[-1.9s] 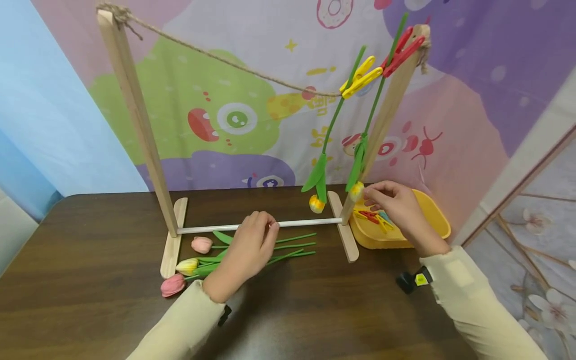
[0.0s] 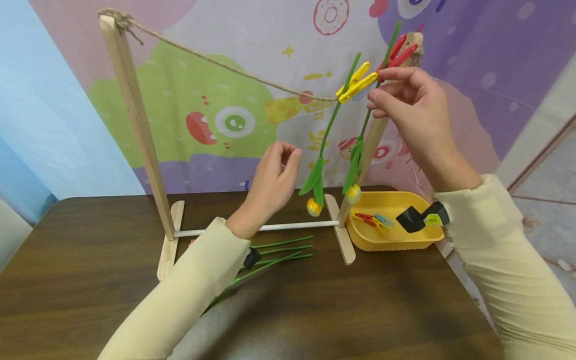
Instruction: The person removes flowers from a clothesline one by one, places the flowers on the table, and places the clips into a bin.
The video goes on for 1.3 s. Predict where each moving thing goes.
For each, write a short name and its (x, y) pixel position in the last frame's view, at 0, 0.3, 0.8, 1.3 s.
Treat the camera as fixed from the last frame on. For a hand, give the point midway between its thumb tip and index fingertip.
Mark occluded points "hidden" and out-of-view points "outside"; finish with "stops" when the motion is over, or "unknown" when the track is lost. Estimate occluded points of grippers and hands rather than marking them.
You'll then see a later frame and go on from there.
left hand: (296, 155) (299, 141) (311, 127) (324, 114)
right hand: (366, 90) (363, 85) (356, 78) (353, 75)

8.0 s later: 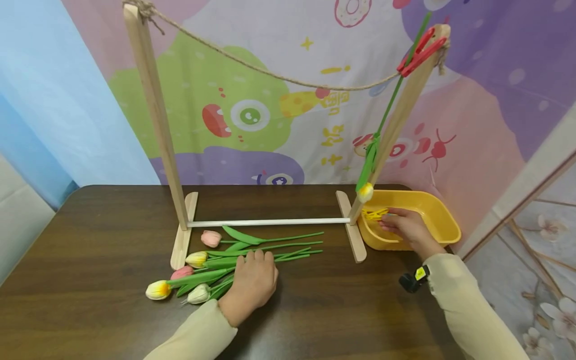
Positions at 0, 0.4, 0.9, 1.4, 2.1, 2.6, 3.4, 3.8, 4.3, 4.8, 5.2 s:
left hand: (269, 265) (267, 264) (267, 264) (265, 263) (266, 261) (265, 260) (266, 259) (270, 253) (284, 230) (312, 180) (334, 156)
right hand: (378, 211) (374, 212) (368, 216) (369, 226) (369, 228) (370, 228) (372, 225) (379, 211) (390, 182) (407, 140) (420, 100)

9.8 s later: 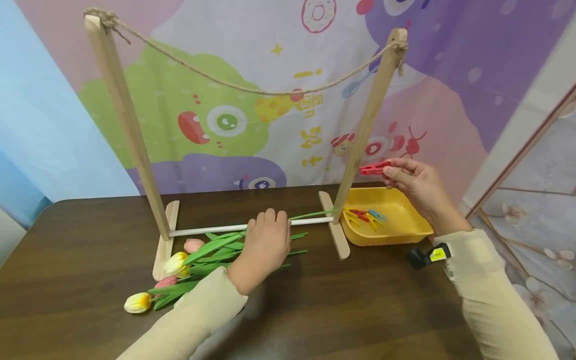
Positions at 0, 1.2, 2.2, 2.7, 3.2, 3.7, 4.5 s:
red clothespin: (375, 168) (370, 204) (361, 214) stops
pale yellow tulip: (241, 235) (225, 275) (224, 286) stops
left hand: (282, 223) (268, 260) (265, 273) (261, 278) stops
right hand: (377, 167) (369, 201) (360, 212) (353, 216) (355, 224) (355, 229) (355, 229)

